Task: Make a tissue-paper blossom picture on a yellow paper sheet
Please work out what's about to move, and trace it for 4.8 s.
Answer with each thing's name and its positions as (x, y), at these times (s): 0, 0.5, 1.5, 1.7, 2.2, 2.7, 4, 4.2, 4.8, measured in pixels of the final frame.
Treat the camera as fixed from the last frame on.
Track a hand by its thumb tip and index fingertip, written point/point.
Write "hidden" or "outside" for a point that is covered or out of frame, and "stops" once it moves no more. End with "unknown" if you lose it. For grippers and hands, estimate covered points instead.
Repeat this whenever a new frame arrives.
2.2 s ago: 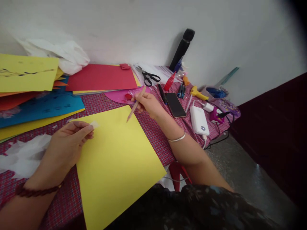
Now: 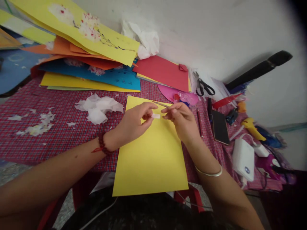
thin wooden-coloured craft stick tool: (168, 107) (169, 114) (184, 100) (182, 102) (182, 102) (184, 102) (182, 103) stops
small white tissue petal: (156, 116) (159, 118) (161, 103) (162, 104) (161, 107) (162, 107) (163, 110) stops
left hand: (150, 116)/(156, 110) (157, 122)/(155, 116) (159, 104)/(157, 108) (159, 105)/(156, 109) (159, 107)/(159, 110) (159, 106)/(158, 110) (160, 108)/(161, 111) stops
right hand: (172, 108)/(171, 110) (162, 118)/(168, 118) (190, 94)/(182, 99) (184, 95)/(180, 99) (184, 96)/(181, 101) (187, 95)/(182, 101) (183, 96)/(179, 103) (187, 95)/(182, 102) (185, 95)/(180, 102)

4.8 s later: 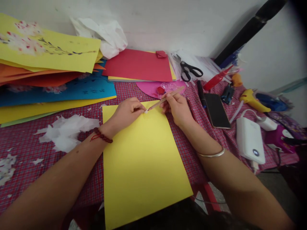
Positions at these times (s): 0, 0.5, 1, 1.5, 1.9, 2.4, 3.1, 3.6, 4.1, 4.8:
thin wooden-coloured craft stick tool: (165, 99) (166, 98) (167, 98) (162, 101) (164, 99) (165, 100) (165, 99) (173, 94) (174, 95) (167, 98)
small white tissue petal: hidden hidden hidden hidden hidden (93, 127) (153, 99) (151, 109) (151, 113) (149, 113)
left hand: (142, 110)/(145, 113) (144, 109)/(146, 111) (144, 108)/(146, 110) (122, 79)/(128, 78) (57, 119)/(62, 122) (91, 124)/(91, 127) (148, 102)/(150, 107) (147, 108)/(148, 113) stops
right hand: (164, 88)/(163, 97) (166, 88)/(165, 97) (167, 87)/(165, 97) (162, 90)/(162, 98) (165, 96)/(162, 98) (165, 95)/(162, 99) (163, 92)/(163, 97) (172, 86)/(172, 93) (172, 85)/(173, 92) (161, 94)/(163, 100)

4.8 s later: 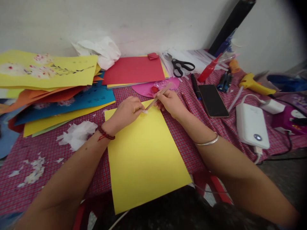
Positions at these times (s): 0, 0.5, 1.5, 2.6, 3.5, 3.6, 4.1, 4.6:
thin wooden-coloured craft stick tool: (159, 96) (159, 97) (163, 96) (161, 94) (148, 94) (148, 94) (153, 93) (146, 93)
small white tissue petal: hidden hidden (86, 129) (127, 107) (143, 111) stops
left hand: (142, 109)/(144, 112) (138, 108)/(142, 111) (92, 127)/(88, 128) (128, 110)/(128, 104) (130, 113)/(131, 121) (130, 113)/(132, 120) (131, 113)/(134, 114) (135, 114)/(137, 117)
right hand: (154, 93)/(155, 98) (156, 89)/(158, 96) (163, 92)/(161, 95) (161, 87)/(161, 93) (143, 92)/(146, 97) (143, 94)/(145, 98) (147, 93)/(147, 96) (139, 89)/(142, 96)

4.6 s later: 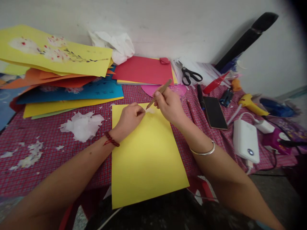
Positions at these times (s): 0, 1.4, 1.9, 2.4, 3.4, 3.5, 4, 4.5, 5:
thin wooden-coloured craft stick tool: (159, 95) (160, 98) (162, 97) (164, 97) (164, 96) (163, 96) (158, 101) (159, 99) (164, 99)
left hand: (142, 113)/(144, 117) (141, 109)/(143, 108) (78, 109)/(79, 112) (98, 116)/(98, 116) (141, 117)/(141, 122) (141, 117)/(142, 122) (144, 116)/(145, 120) (143, 113)/(144, 117) (143, 113)/(145, 115)
right hand: (154, 90)/(153, 97) (156, 93)/(157, 100) (158, 95)/(159, 100) (161, 92)/(160, 97) (160, 89)/(160, 96) (159, 90)/(158, 97) (154, 99)/(152, 101) (155, 97)/(155, 102) (161, 92)/(162, 99)

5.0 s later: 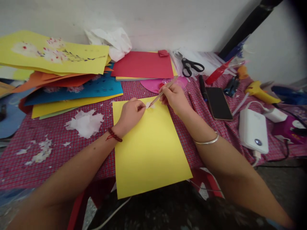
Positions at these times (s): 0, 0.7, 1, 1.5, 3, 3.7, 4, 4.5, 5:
thin wooden-coloured craft stick tool: (163, 93) (172, 87) (171, 89) (171, 91) (164, 100) (167, 98) (167, 98) (169, 97) (171, 96)
small white tissue petal: hidden hidden (88, 114) (117, 106) (147, 107) (147, 107) (147, 107) (147, 107) hidden
small white tissue petal: hidden hidden hidden hidden hidden hidden hidden (93, 106) (114, 108)
left hand: (143, 108)/(145, 110) (78, 111)/(86, 110) (83, 114)/(86, 114) (115, 106)/(114, 106) (137, 104)/(143, 103) (82, 106)/(81, 109) (95, 113)/(89, 117) (98, 102)/(93, 106) (116, 115)/(114, 118)
right hand: (159, 85)/(161, 92) (171, 83)/(170, 87) (170, 84)/(169, 88) (173, 83)/(171, 90) (160, 98)/(157, 102) (162, 94)/(162, 100) (161, 94)/(161, 101) (163, 93)/(162, 99) (167, 90)/(164, 97)

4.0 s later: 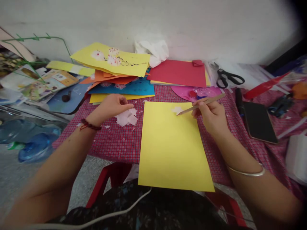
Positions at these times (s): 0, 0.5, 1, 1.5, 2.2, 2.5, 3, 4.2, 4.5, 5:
thin wooden-coloured craft stick tool: (201, 105) (203, 104) (205, 103) (200, 105) (209, 102) (194, 106) (208, 102) (202, 104) (203, 104) (199, 105)
small white tissue petal: hidden (139, 100) (153, 105) (171, 106) (179, 111) (177, 111) (180, 111) hidden hidden hidden
left hand: (132, 107)/(126, 109) (139, 98)/(134, 101) (150, 111)/(146, 114) (166, 105)/(163, 108) (173, 112)/(172, 110) (175, 113)/(173, 110) (152, 108)/(152, 106) (149, 112)/(148, 110) (147, 115)/(146, 114) (151, 116)/(149, 115)
right hand: (196, 100)/(193, 106) (198, 99)/(195, 105) (204, 96)/(197, 103) (196, 102)/(190, 106) (205, 97)/(197, 103) (189, 104)/(185, 108) (203, 98)/(196, 103) (198, 98)/(195, 105) (199, 98)/(196, 104) (194, 100)/(192, 106)

